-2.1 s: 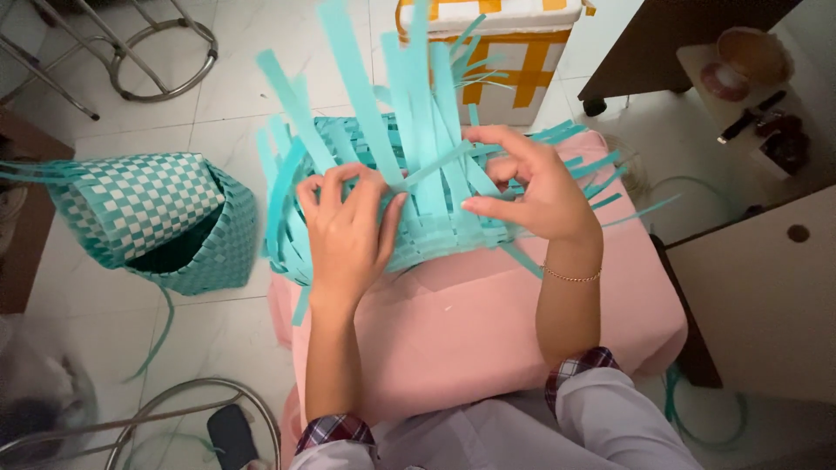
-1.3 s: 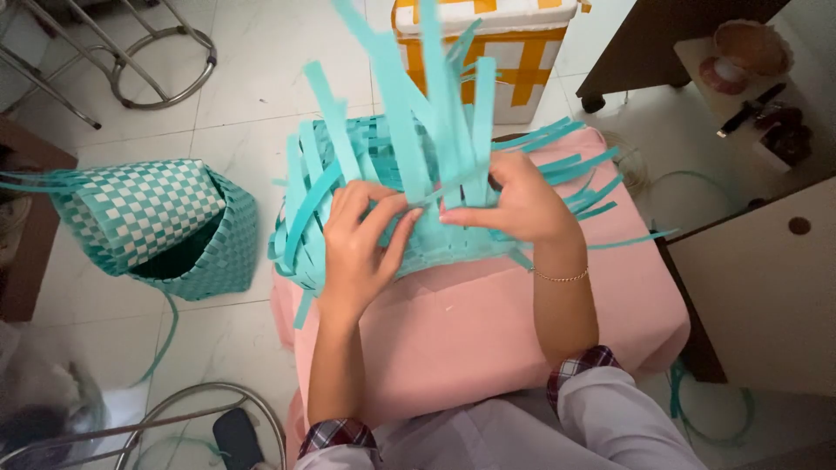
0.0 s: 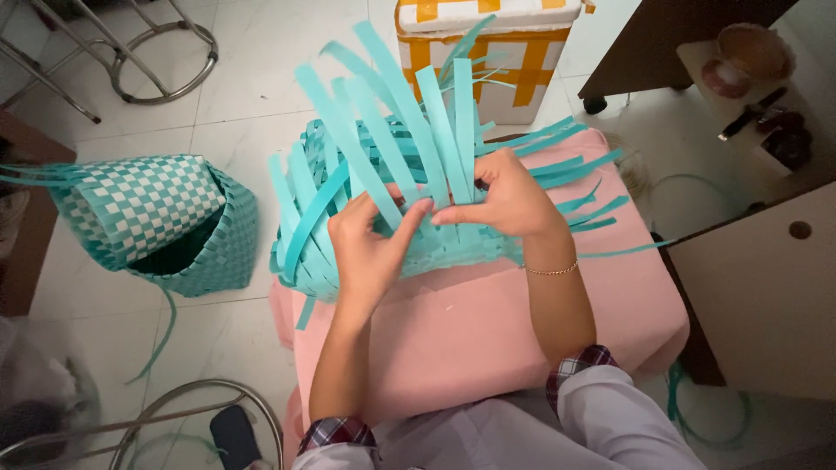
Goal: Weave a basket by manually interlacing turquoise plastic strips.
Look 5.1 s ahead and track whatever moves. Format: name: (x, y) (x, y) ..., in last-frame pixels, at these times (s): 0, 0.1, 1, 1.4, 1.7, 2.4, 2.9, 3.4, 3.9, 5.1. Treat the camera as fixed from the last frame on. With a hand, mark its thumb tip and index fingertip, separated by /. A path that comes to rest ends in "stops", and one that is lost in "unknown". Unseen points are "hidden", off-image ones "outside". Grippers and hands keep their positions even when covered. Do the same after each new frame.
left hand: (432, 203)/(407, 208) (427, 200)/(407, 210) (427, 203)/(415, 200) (418, 206)/(384, 188) (419, 202)/(381, 170) (407, 201)/(377, 159) (420, 205)/(400, 186) (425, 220)/(403, 175) (424, 223)/(403, 214) (408, 195)/(399, 197)
right hand: (425, 216)/(458, 216) (423, 219)/(457, 216) (429, 218)/(462, 211) (453, 204)/(454, 210) (451, 212)/(448, 197) (453, 208)/(448, 179) (457, 203)/(453, 179) (441, 232)/(427, 159) (445, 225)/(441, 195) (463, 208)/(459, 179)

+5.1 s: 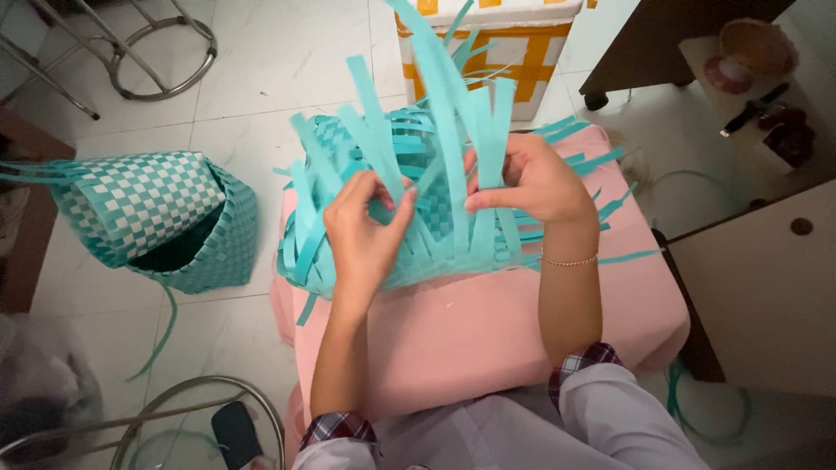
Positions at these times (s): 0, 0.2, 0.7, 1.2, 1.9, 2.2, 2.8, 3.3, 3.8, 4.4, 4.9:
left hand: (407, 194)/(399, 195) (422, 211)/(413, 203) (435, 212)/(411, 194) (426, 223)/(407, 192) (436, 212)/(425, 188) (424, 203)/(414, 190) (468, 217)/(434, 183) (459, 228)/(416, 174) (437, 204)/(384, 176) (388, 188)/(317, 158) (419, 197)/(351, 153)
right hand: (463, 206)/(460, 177) (437, 201)/(446, 182) (458, 190)/(452, 175) (465, 189)/(453, 153) (453, 183)/(452, 149) (471, 164)/(472, 146) (444, 200)/(440, 178) (471, 164)/(471, 157) (473, 176)/(452, 168) (456, 214)/(442, 197) (452, 179)/(434, 141)

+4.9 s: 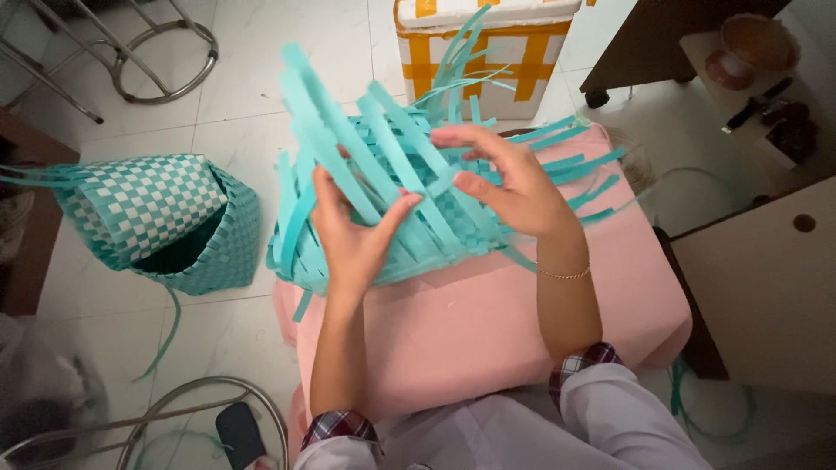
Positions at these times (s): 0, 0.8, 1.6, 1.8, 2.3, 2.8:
partly woven turquoise basket: (397, 200) (405, 200) (431, 184) (429, 186) (434, 191) (433, 192)
left hand: (416, 199)/(348, 156) (396, 182)/(337, 138) (410, 253)/(388, 157) (405, 255)/(369, 193) (417, 280)/(385, 254) (422, 275)/(397, 259)
right hand: (448, 180)/(430, 142) (456, 207)/(443, 135) (531, 132)/(544, 88) (515, 161)/(521, 123) (548, 245)/(548, 247) (547, 266)/(552, 282)

